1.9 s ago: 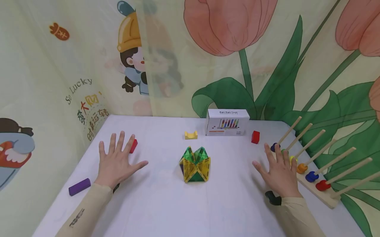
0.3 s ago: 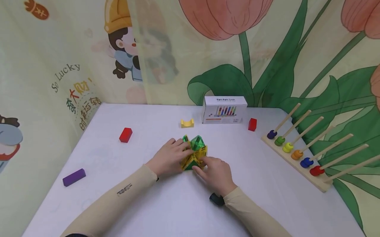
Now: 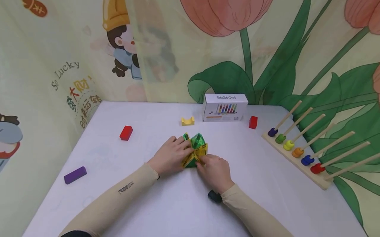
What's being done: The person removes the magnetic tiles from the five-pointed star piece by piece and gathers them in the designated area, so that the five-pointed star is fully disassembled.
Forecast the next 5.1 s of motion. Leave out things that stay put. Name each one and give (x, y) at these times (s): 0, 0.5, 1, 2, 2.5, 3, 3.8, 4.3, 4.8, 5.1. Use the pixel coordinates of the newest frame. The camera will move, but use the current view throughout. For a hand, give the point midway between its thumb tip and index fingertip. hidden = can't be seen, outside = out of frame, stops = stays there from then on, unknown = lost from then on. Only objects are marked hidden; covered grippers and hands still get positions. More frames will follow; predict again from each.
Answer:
yellow triangular magnetic tile: (200, 153) (200, 153) (201, 154) (238, 157) (244, 151) stops
yellow triangular magnetic tile: (188, 159) (188, 159) (188, 159) (188, 159) (188, 159) (191, 157) (193, 160) (212, 173) (228, 163) (228, 161)
right hand: (197, 164) (198, 163) (200, 165) (242, 163) (246, 156) (193, 167) (197, 171) (218, 178) (238, 169) (237, 166)

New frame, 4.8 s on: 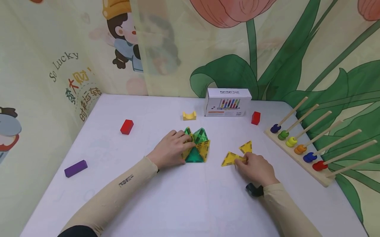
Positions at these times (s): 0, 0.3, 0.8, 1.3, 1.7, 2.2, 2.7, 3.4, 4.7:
teal triangular magnetic tile: (194, 156) (194, 156) (194, 156) (192, 156) (192, 156) (196, 170) (184, 199) (175, 206) (175, 206)
left hand: (190, 154) (190, 154) (189, 152) (189, 152) (187, 152) (187, 152) (188, 152) (187, 152) (181, 132)
right hand: (239, 165) (239, 163) (198, 158) (193, 153) (193, 154) (197, 171) (183, 194) (181, 187) (188, 167)

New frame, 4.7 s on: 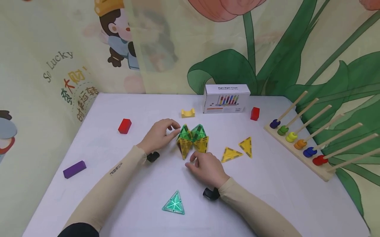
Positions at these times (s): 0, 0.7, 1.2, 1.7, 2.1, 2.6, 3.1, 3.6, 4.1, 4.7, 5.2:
yellow triangular magnetic tile: (185, 148) (186, 146) (189, 146) (192, 144) (194, 144) (194, 144) (195, 144) (196, 145) (199, 144) (218, 169) (246, 172)
purple triangular magnetic tile: (179, 147) (180, 146) (182, 148) (187, 149) (190, 149) stops
green triangular magnetic tile: (185, 134) (185, 134) (181, 137) (182, 139) (183, 141) stops
green triangular magnetic tile: (198, 132) (198, 131) (193, 129) (188, 127) (182, 128) (182, 124) stops
yellow magnetic tile cluster: (202, 145) (203, 141) (202, 138) (201, 133) (197, 130) stops
left hand: (179, 130) (182, 133) (179, 135) (177, 139) (177, 143) (176, 141) (185, 146) stops
right hand: (187, 165) (184, 157) (189, 156) (194, 153) (197, 150) (197, 149) (197, 149) (196, 149) (200, 151) (223, 175) (253, 176)

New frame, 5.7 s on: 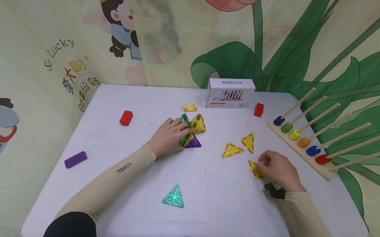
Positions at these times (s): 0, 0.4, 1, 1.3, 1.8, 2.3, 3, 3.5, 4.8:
yellow triangular magnetic tile: (188, 140) (188, 140) (188, 140) (188, 141) (191, 143) (196, 148) (194, 149) (192, 152) (160, 167)
purple triangular magnetic tile: (194, 143) (194, 143) (194, 143) (192, 143) (195, 140) (198, 147) (197, 147) (195, 151) (223, 176)
left hand: (187, 141) (188, 140) (186, 140) (186, 139) (188, 141) (187, 140) (187, 140) (187, 156) (153, 171)
right hand: (258, 164) (211, 148) (191, 138) (191, 139) (194, 140) (195, 143) (193, 145) (191, 148) (219, 168)

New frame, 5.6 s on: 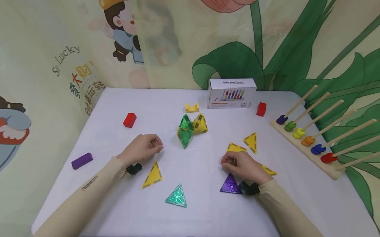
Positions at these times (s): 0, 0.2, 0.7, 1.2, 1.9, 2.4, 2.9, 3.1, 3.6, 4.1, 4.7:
green triangular magnetic tile: (185, 137) (185, 137) (186, 136) (185, 135) (190, 136) (194, 136) (194, 136) (195, 135) (195, 132) (197, 131) (215, 125)
green triangular magnetic tile: (186, 122) (186, 122) (187, 122) (186, 122) (181, 126) (181, 130) (181, 131) (182, 129) (185, 129) stops
yellow magnetic tile cluster: (200, 124) (200, 124) (200, 124) (199, 123) (190, 119) (185, 119) (184, 119) (189, 120) stops
left hand: (160, 148) (170, 131) (183, 124) (183, 125) (178, 130) (178, 134) (175, 129) (182, 132) (185, 134) (184, 137) (183, 136)
right hand: (221, 167) (215, 161) (189, 148) (185, 146) (192, 144) (196, 141) (196, 141) (196, 141) (194, 140) (197, 139) (220, 128)

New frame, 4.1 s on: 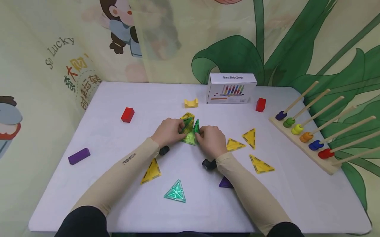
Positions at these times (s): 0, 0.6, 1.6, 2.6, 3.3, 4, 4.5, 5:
green triangular magnetic tile: (197, 127) (215, 121) stops
yellow triangular magnetic tile: hidden hidden hidden hidden hidden (187, 141) (186, 136) (182, 133)
lime green triangular magnetic tile: (189, 139) (189, 139) (188, 137) (188, 137) (189, 138) (192, 144) (189, 148) (186, 148)
left hand: (184, 133) (182, 132) (184, 130) (184, 131) (182, 132) (180, 128) (182, 144) (178, 142)
right hand: (196, 135) (220, 124) (187, 128) (187, 128) (187, 129) (188, 135) (186, 140) (188, 143)

